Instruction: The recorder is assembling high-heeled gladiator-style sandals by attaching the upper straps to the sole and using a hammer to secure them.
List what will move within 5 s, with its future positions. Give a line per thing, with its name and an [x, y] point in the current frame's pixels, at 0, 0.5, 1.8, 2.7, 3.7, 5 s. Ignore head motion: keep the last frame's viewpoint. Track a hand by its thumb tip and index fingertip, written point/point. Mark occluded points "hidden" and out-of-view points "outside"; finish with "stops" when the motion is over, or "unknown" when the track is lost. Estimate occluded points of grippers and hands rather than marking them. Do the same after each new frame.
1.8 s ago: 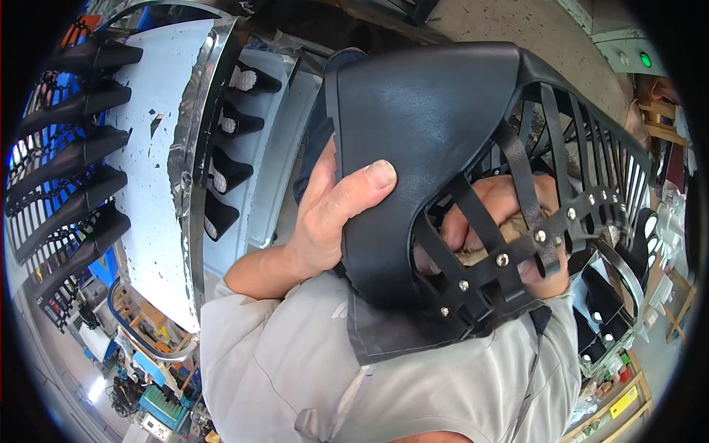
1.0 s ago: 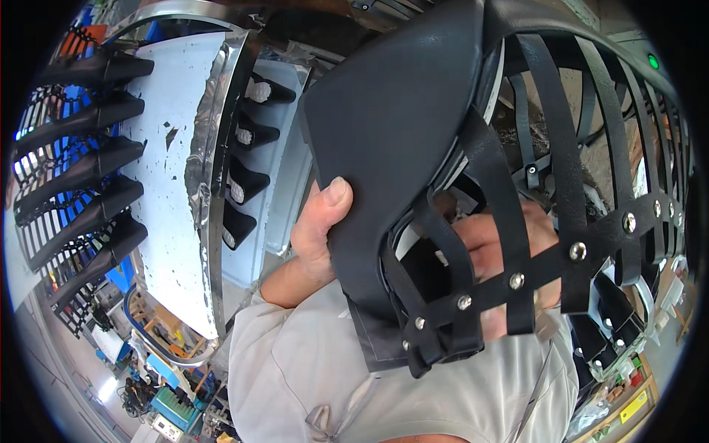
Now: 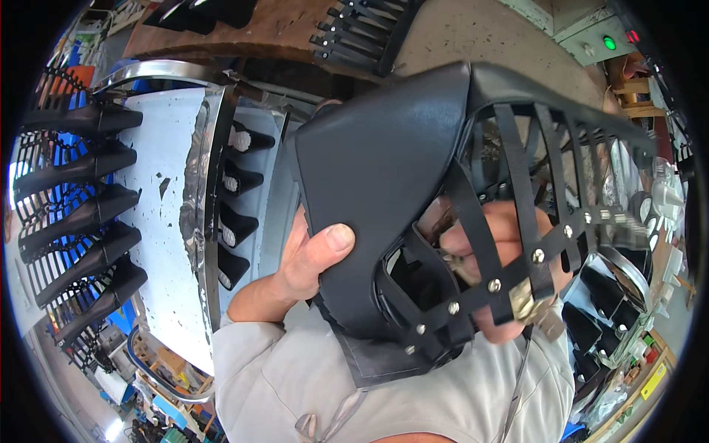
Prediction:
black gladiator wedge sandal: [443, 210] [330, 87] [482, 109] [368, 184] [151, 396] [121, 360]
wooden-handled hammer: [521, 301] [552, 134] [566, 115] stops
black wedge sole with white top: hidden [182, 12] [182, 12] [182, 12] [182, 12] outside
left hand: [340, 235]/[368, 187] [300, 163]/[343, 136] [215, 203]/[301, 151] [262, 282]/[228, 224] [163, 349]/[156, 359] [225, 8]/outside
right hand: [452, 314]/[447, 267] [527, 123]/[521, 102] [463, 129]/[443, 73] [478, 152]/[455, 115] [232, 222]/[205, 204] [414, 81]/[416, 70]

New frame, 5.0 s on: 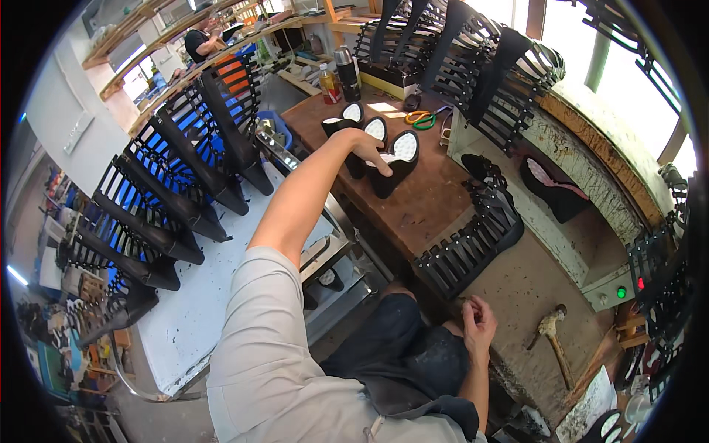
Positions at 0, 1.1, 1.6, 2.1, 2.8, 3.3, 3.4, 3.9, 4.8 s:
wooden-handled hammer: [556, 341] [556, 341] [556, 341] [556, 341] [509, 386] [535, 338] stops
black wedge sole with white top: [397, 161] [394, 156] [439, 163] [606, 379] stops
black wedge sole with white top: [368, 138] [369, 142] [365, 139] [392, 128] [593, 373] [592, 365] stops
black wedge sole with white top: [343, 122] [344, 148] [348, 132] [438, 198] [572, 338] [576, 337] [573, 362] stops
black studded strappy sandal upper: [476, 233] [476, 233] [476, 233] [476, 233] [476, 233] [476, 233] [476, 233] [476, 233] [403, 312]
black studded strappy sandal upper: hidden hidden [659, 249] [659, 249] [659, 249] [659, 249] [659, 249] [665, 227] [611, 232]
left hand: [384, 174]/[376, 144] [373, 145]/[359, 134] [365, 145]/[348, 140] [333, 109]/[345, 114] [587, 396]/[578, 364] [566, 356]/[570, 320] [544, 292]/[539, 261] [459, 144]/[449, 145] [386, 300]/[397, 285]
right hand: [467, 306]/[472, 298] [368, 188]/[388, 157] [418, 195]/[432, 178] [598, 391]/[611, 382] [512, 338]/[529, 332] [575, 384]/[584, 366] [659, 302]/[668, 290] unknown

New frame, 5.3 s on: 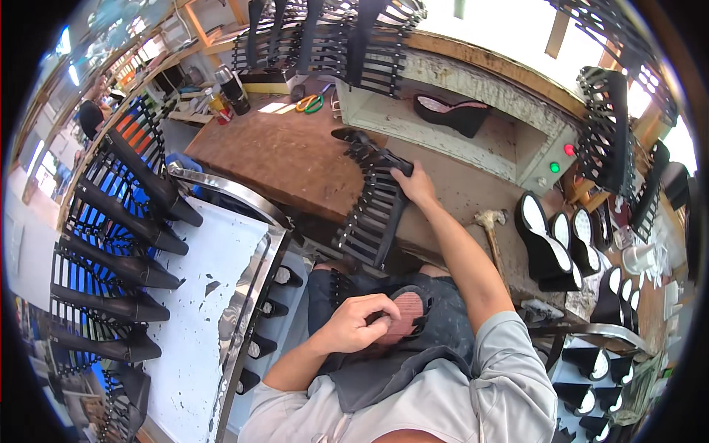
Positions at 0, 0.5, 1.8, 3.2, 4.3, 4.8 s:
black wedge sole with white top: [451, 114] [451, 114] [462, 169] [467, 193] [489, 172] [485, 190]
black studded strappy sandal upper: [399, 319] [399, 298] [393, 303] [497, 318] stops
black studded strappy sandal upper: [374, 197] [395, 177] [390, 166] stops
left hand: [390, 321]/[397, 317] [393, 283]/[396, 260] [394, 277]/[399, 273] [463, 201]/[461, 173] [485, 221]/[484, 178] [484, 221]/[490, 182]
right hand: [397, 169]/[416, 159] [414, 155]/[428, 148] [495, 173]/[508, 165] [492, 253]/[489, 247] [487, 249]/[489, 248] [485, 250]/[491, 248]

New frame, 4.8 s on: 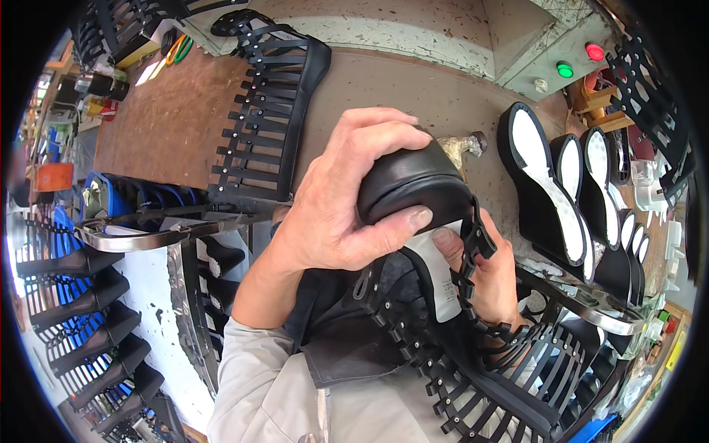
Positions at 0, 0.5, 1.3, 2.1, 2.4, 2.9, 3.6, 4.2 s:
black wedge sole with white top: [408, 177] [403, 177] [428, 166] [411, 182] [408, 184] [412, 229] [370, 347] [321, 379]
black studded strappy sandal upper: [454, 321] [451, 329] [461, 320] [442, 335] [453, 331] [521, 278] [463, 399] [410, 431]
left hand: [421, 220]/[427, 136] [408, 228]/[416, 145] [417, 224]/[451, 116] [435, 225]/[420, 138] [434, 211]/[432, 149] [370, 150]/[328, 118] [356, 335]/[371, 273] [310, 363]/[315, 339]
right hand: [437, 235]/[449, 222] [445, 253]/[449, 214] [452, 214]/[448, 190] [439, 250]/[440, 219] [435, 240]/[437, 220] [539, 277]/[509, 249] [427, 358]/[416, 319] [360, 380]/[359, 351]

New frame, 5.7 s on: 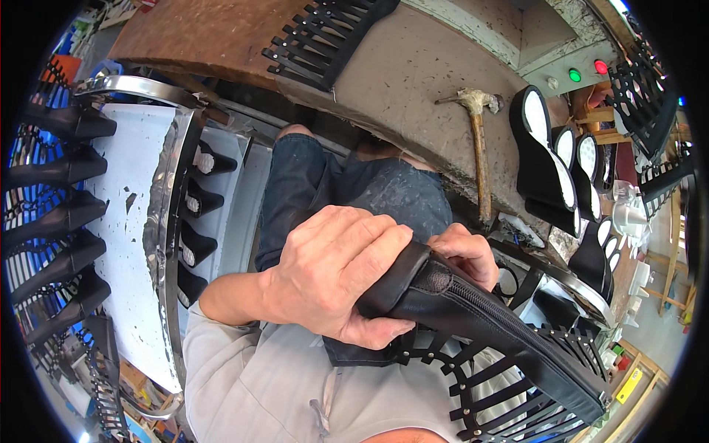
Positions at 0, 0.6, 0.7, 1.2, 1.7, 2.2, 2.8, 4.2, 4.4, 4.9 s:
black wedge sole with white top: [388, 282] [411, 282] [415, 276] [425, 276] [356, 245] [356, 260] [353, 266] [326, 261] [326, 255] [363, 204]
black studded strappy sandal upper: [487, 332] [504, 335] [504, 330] [516, 321] [484, 221] [468, 230] [471, 217] [201, 334] [205, 342] [190, 248]
left hand: [410, 324]/[408, 230] [430, 324]/[414, 232] [430, 320]/[414, 232] [445, 305]/[426, 222] [420, 194]/[402, 151] [419, 221]/[404, 150] [414, 193]/[388, 153] [282, 281]/[297, 228] [264, 279]/[291, 245] [296, 140]/[322, 121]
right hand: [427, 285]/[437, 243] [431, 273]/[440, 238] [428, 270]/[436, 232] [468, 283]/[437, 225] [423, 211]/[418, 193] [412, 233]/[419, 219] [420, 210]/[426, 202] [332, 296]/[312, 147] [324, 303]/[313, 162] [345, 259]/[387, 159]

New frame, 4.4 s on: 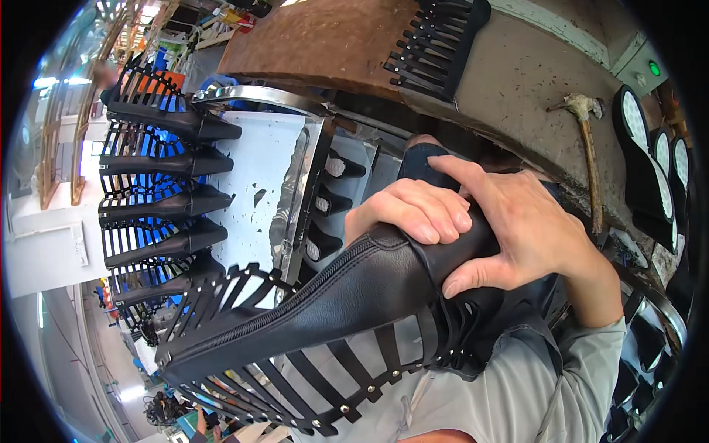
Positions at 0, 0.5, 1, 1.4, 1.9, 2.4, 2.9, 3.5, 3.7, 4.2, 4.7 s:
black wedge sole with white top: [644, 166] [644, 166] [644, 166] [644, 166] [644, 166] [644, 166] [644, 166] [644, 166] [643, 152] [641, 137] outside
black wedge sole with white top: [460, 249] [494, 204] [519, 233] [513, 207] [489, 247] [461, 228] [460, 272] [440, 213] [433, 211] [413, 212] [379, 209]
black studded strappy sandal upper: [332, 316] [336, 231] [429, 296] [438, 314] [411, 293] [553, 272] [499, 362] [497, 322] [496, 315] [503, 261] [484, 213]
left hand: [405, 262]/[431, 235] [430, 146]/[449, 130] [473, 207]/[481, 127] [487, 229]/[498, 130] [459, 182]/[457, 129] [424, 142]/[461, 138] [472, 267]/[508, 194] [436, 179]/[468, 156] [425, 177]/[462, 170] [385, 160]/[418, 159] [333, 164]/[350, 150]
right hand: [449, 296]/[448, 166] [476, 255]/[513, 164] [497, 278]/[520, 182] [489, 280]/[513, 199] [483, 206]/[490, 193] [505, 214]/[476, 204] [506, 265]/[531, 170] [554, 164]/[582, 122] [642, 186]/[665, 178] [655, 163]/[663, 158] outside

